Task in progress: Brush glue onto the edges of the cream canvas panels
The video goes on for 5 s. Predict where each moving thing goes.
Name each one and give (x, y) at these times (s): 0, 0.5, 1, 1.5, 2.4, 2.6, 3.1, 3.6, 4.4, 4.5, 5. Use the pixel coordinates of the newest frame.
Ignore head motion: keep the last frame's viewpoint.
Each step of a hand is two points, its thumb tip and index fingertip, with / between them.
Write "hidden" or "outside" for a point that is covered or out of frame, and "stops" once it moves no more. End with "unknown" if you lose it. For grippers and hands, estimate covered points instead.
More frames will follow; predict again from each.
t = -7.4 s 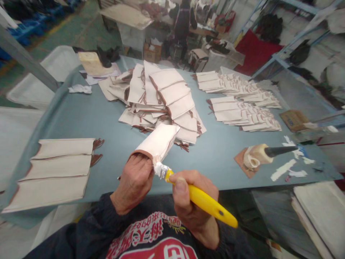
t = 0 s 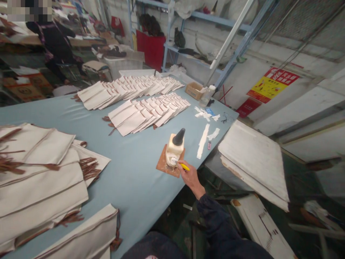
yellow-handled glue brush: (183, 166) (182, 174) (186, 169) (172, 198) hidden hidden hidden hidden hidden hidden hidden
cream canvas panel with brown trim: (86, 236) (86, 236) outside outside hidden hidden outside hidden hidden hidden hidden
right hand: (179, 165)/(177, 163) (184, 176)/(175, 172) (180, 171)/(181, 166) (171, 194)/(174, 196) unknown

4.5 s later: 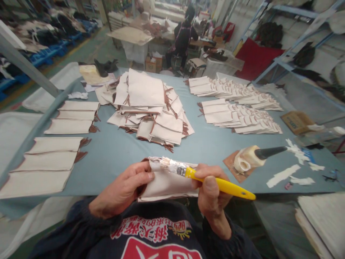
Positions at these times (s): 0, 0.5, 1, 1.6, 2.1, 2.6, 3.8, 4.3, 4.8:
yellow-handled glue brush: (205, 178) (206, 167) (207, 164) (187, 172) (184, 141) (189, 129) (186, 157) (192, 140) (195, 141)
cream canvas panel with brown trim: (170, 181) (163, 170) (153, 156) (153, 154) (160, 162) (166, 155) (162, 156) (165, 161) (167, 162)
left hand: (161, 176)/(170, 169) (150, 173)/(161, 161) (146, 172)/(154, 177) (143, 173)/(150, 178) (152, 162)/(154, 171) (155, 167)/(161, 164) (155, 162)/(158, 169) (164, 156)/(168, 156) (166, 153)/(168, 154)
right hand: (204, 176)/(192, 178) (215, 165)/(201, 165) (215, 153)/(203, 163) (189, 161)/(180, 174) (182, 142)/(178, 139) (187, 125)/(183, 126) (192, 146)/(184, 156) (191, 140)/(185, 141) (197, 140)/(190, 139)

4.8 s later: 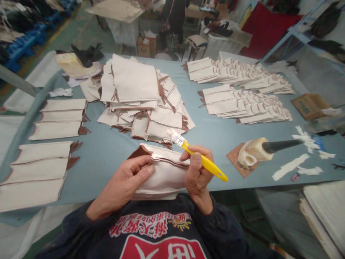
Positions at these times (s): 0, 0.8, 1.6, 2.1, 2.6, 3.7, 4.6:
yellow-handled glue brush: (196, 154) (231, 175) (189, 165) (201, 150) (208, 177) (206, 174) (191, 176)
cream canvas panel with brown trim: (163, 173) (171, 190) (161, 196) (167, 180) (159, 187) (169, 189) (163, 201)
left hand: (159, 170)/(162, 167) (161, 181)/(168, 173) (161, 186)/(169, 173) (150, 187)/(156, 184) (147, 189)/(149, 199) (157, 176)/(163, 170) (155, 192)/(164, 177)
right hand: (198, 153)/(189, 150) (229, 172)/(211, 178) (181, 164)/(176, 160) (195, 146)/(189, 144) (206, 165)/(194, 173) (205, 165)/(192, 176) (186, 175)/(175, 175)

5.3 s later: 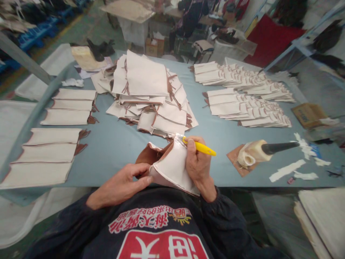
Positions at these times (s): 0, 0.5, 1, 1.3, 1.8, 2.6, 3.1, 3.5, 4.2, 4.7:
yellow-handled glue brush: (195, 145) (207, 175) (201, 177) (198, 206) (196, 186) (193, 160) (196, 168) (197, 162) (175, 167) (172, 154)
cream canvas panel with brown trim: (170, 165) (159, 174) (161, 172) (160, 170) (161, 169) (172, 182) (165, 178) (161, 175) (136, 174) (105, 160)
left hand: (155, 177)/(155, 183) (153, 181)/(153, 193) (150, 184)/(154, 196) (149, 184)/(151, 197) (151, 181)/(149, 196) (161, 174)/(169, 165) (159, 171)/(166, 161) (146, 168)/(155, 161) (125, 168)/(138, 161) (87, 152)/(99, 147)
right hand: (189, 141)/(183, 141) (207, 167)/(194, 175) (194, 177)/(182, 182) (191, 201)/(182, 209) unknown

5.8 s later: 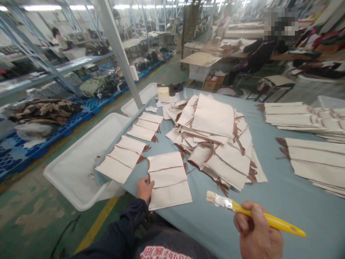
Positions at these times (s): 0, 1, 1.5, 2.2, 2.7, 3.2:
yellow-handled glue brush: (251, 214) hidden hidden (254, 215) outside outside
cream canvas panel with brown trim: (168, 180) (146, 177) (126, 165) (134, 150) stops
cream canvas panel with brown trim: (229, 165) (229, 165) (229, 165) (229, 165) (230, 160) (238, 168)
left hand: (156, 177)/(155, 178) (139, 167)/(140, 163) (119, 152)/(120, 150) (162, 154)/(162, 152) (218, 152)/(213, 152) (218, 170)/(214, 171)

